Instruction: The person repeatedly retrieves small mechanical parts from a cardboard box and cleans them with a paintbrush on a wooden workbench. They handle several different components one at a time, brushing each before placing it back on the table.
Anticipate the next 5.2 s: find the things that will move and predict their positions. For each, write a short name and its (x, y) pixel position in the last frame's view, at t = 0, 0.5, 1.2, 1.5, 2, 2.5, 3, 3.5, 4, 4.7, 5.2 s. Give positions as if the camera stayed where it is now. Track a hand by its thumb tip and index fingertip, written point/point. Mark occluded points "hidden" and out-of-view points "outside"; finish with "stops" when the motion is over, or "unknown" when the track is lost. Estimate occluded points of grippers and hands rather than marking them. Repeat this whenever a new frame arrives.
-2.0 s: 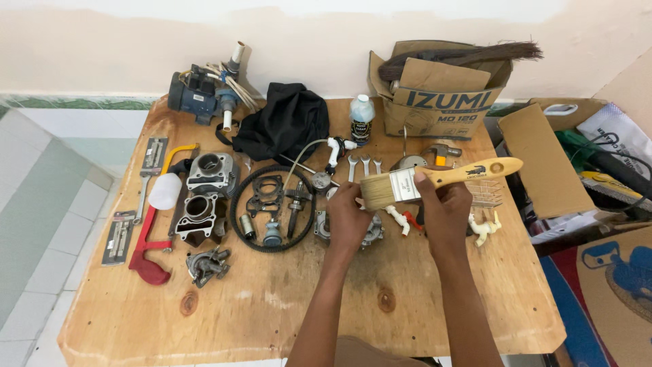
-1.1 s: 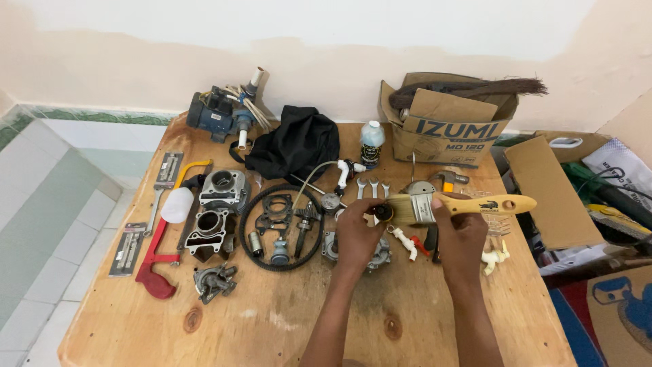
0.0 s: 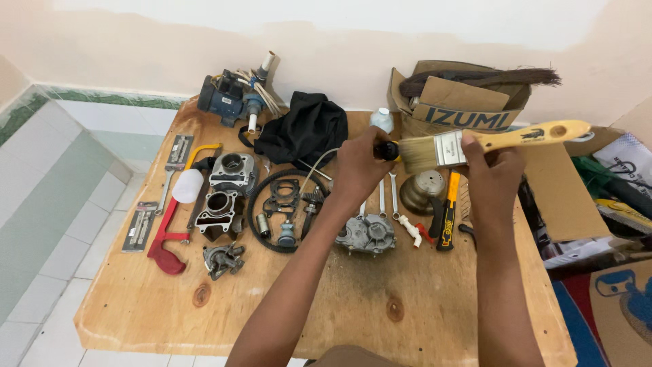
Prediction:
wooden-handled paintbrush: (484, 144) (485, 163) (472, 175) (467, 178) (469, 182) (452, 188) (455, 190) (463, 188) stops
yellow and black hose connector: (386, 151) (389, 167) (378, 181) (375, 189) (379, 193) (374, 199) (371, 190) (380, 192) (372, 187) (382, 197) (385, 201)
left hand: (394, 162)/(386, 139) (397, 176)/(391, 158) (382, 190)/(382, 166) (381, 199)/(380, 169) (381, 205)/(385, 175) (377, 205)/(377, 188) (373, 202)/(366, 181) (380, 203)/(377, 184) (374, 192)/(369, 180) (384, 199)/(385, 193) (387, 204)/(386, 195)
right hand: (471, 136)/(470, 134) (465, 151)/(466, 148) (457, 169)/(459, 162) (454, 173)/(457, 165) (454, 176)/(455, 171) (436, 181)/(439, 176) (440, 182)/(442, 179) (449, 180)/(449, 177) (446, 177)/(449, 170) (452, 177)/(452, 174) (449, 180)/(451, 180)

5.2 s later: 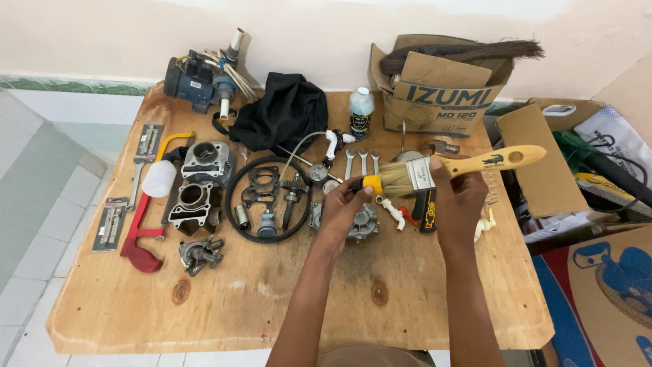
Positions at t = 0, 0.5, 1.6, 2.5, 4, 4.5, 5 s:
wooden-handled paintbrush: (450, 168) (434, 175) (445, 179) (414, 241) (398, 251) stops
yellow and black hose connector: (368, 185) (361, 194) (360, 190) (352, 219) (373, 217) (370, 215) (366, 214)
left hand: (370, 188)/(368, 178) (370, 204)/(364, 184) (374, 202)/(364, 181) (363, 223)/(352, 210) (345, 230)/(343, 223) (402, 167)/(408, 175) (511, 186)/(511, 186)
right hand: (434, 162)/(436, 161) (419, 170)/(419, 166) (433, 173)/(431, 171) (407, 236)/(418, 223) (380, 222)/(382, 211) (458, 175)/(455, 188) (569, 204)/(622, 182)

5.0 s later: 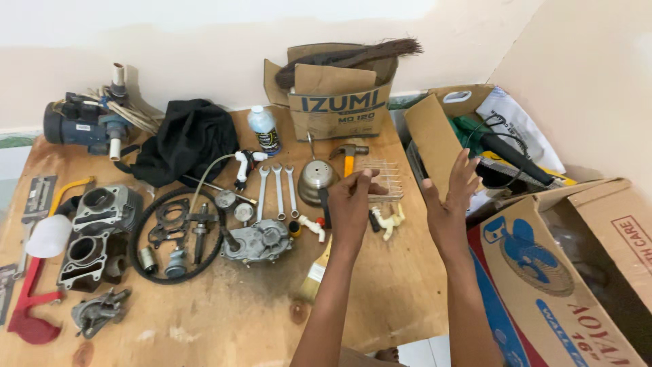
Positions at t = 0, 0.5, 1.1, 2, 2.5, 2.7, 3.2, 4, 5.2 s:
cardboard wall fan box: (570, 280) (570, 280) (606, 294) (549, 300) (551, 302) (548, 299) (569, 309) (561, 308) (573, 300)
left hand: (369, 176)/(375, 175) (463, 174)/(442, 149) (542, 209)/(533, 187) (513, 245)/(501, 237) (514, 238)/(506, 234) (514, 233)/(506, 231) (517, 226)/(507, 221) (525, 226)/(512, 220) (567, 222)/(559, 223)
right hand: (423, 184)/(464, 155) (555, 168)/(578, 152) (591, 211)/(581, 209) (610, 238)/(614, 227) (537, 252)/(541, 236) (516, 241)/(519, 228) (478, 255)/(478, 244) (460, 241)/(459, 240) (601, 197)/(588, 195)

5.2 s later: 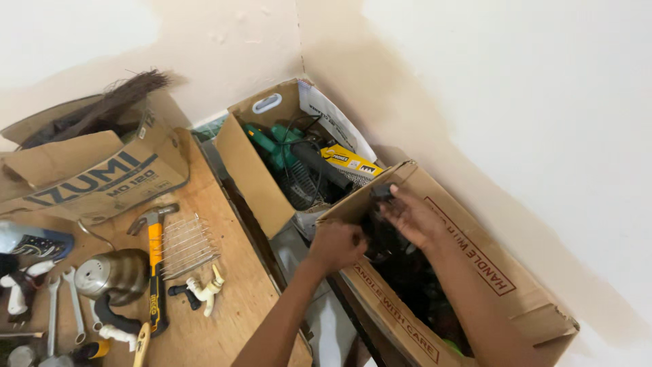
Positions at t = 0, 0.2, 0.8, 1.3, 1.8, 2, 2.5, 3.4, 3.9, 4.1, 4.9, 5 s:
wooden-handled paintbrush: (141, 352) (141, 352) (141, 352) (141, 352) (206, 325) (210, 303) (129, 262) (127, 266) (140, 263) (98, 286) (130, 268) (129, 270)
black plastic connector: (383, 193) (404, 158) (266, 207) (28, 322) outside outside outside outside outside outside outside outside
cardboard wall fan box: (438, 270) (316, 309) stops
left hand: (364, 239)/(361, 239) (380, 198)/(372, 187) (254, 221)/(251, 206) (6, 328)/(42, 308) outside outside outside outside outside outside outside outside
right hand: (396, 189)/(391, 187) (421, 160)/(410, 161) (315, 215)/(301, 208) (158, 322)/(175, 310) (140, 350)/(155, 348) (145, 328)/(153, 327) outside outside outside outside outside outside

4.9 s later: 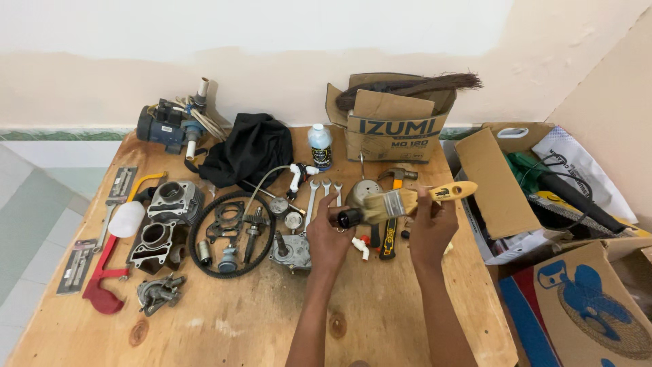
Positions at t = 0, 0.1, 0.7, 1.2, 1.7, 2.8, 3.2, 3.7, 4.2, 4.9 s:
wooden-handled paintbrush: (416, 200) (414, 201) (422, 203) (406, 197) (408, 201) (399, 196) (397, 197) (395, 197) (403, 197) (401, 195)
black plastic connector: (348, 217) (349, 218) (343, 203) (340, 213) (341, 207) (331, 205) (331, 208) (330, 213) (329, 208) (337, 214)
left hand: (353, 225)/(337, 193) (354, 224)/(338, 193) (341, 210)/(342, 202) (335, 207)/(347, 212) (332, 208)/(345, 216) (338, 209)/(334, 208) (337, 210)/(333, 211) (332, 210)/(337, 210) (321, 211)/(333, 210) (335, 212)/(343, 207)
right hand: (419, 189)/(417, 191) (418, 190)/(417, 191) (435, 193)/(434, 196) (404, 198)/(410, 187) (399, 198)/(408, 190) (392, 198)/(399, 191) (390, 199)/(396, 193) (389, 198)/(396, 192) (397, 198)/(405, 192) (396, 194)/(403, 188)

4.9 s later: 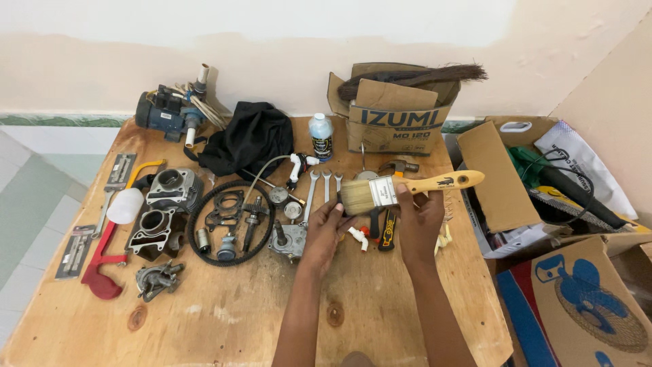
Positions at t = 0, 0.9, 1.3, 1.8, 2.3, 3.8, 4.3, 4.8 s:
wooden-handled paintbrush: (407, 188) (408, 189) (419, 188) (418, 193) (425, 196) (418, 193) stops
black plastic connector: (341, 207) (339, 199) (347, 211) (348, 218) (353, 214) (353, 214) (355, 217) (356, 210)
left hand: (339, 205)/(347, 200) (338, 204)/(345, 200) (355, 218)/(352, 200) (356, 226)/(354, 206) (355, 221)/(348, 201) (359, 223)/(351, 204) (359, 229)/(356, 208) (360, 222)/(351, 202)
right hand: (402, 188)/(408, 182) (403, 189)/(411, 183) (413, 188)/(421, 178) (413, 191)/(419, 184) (417, 193)/(425, 186) (410, 192)/(418, 185) stops

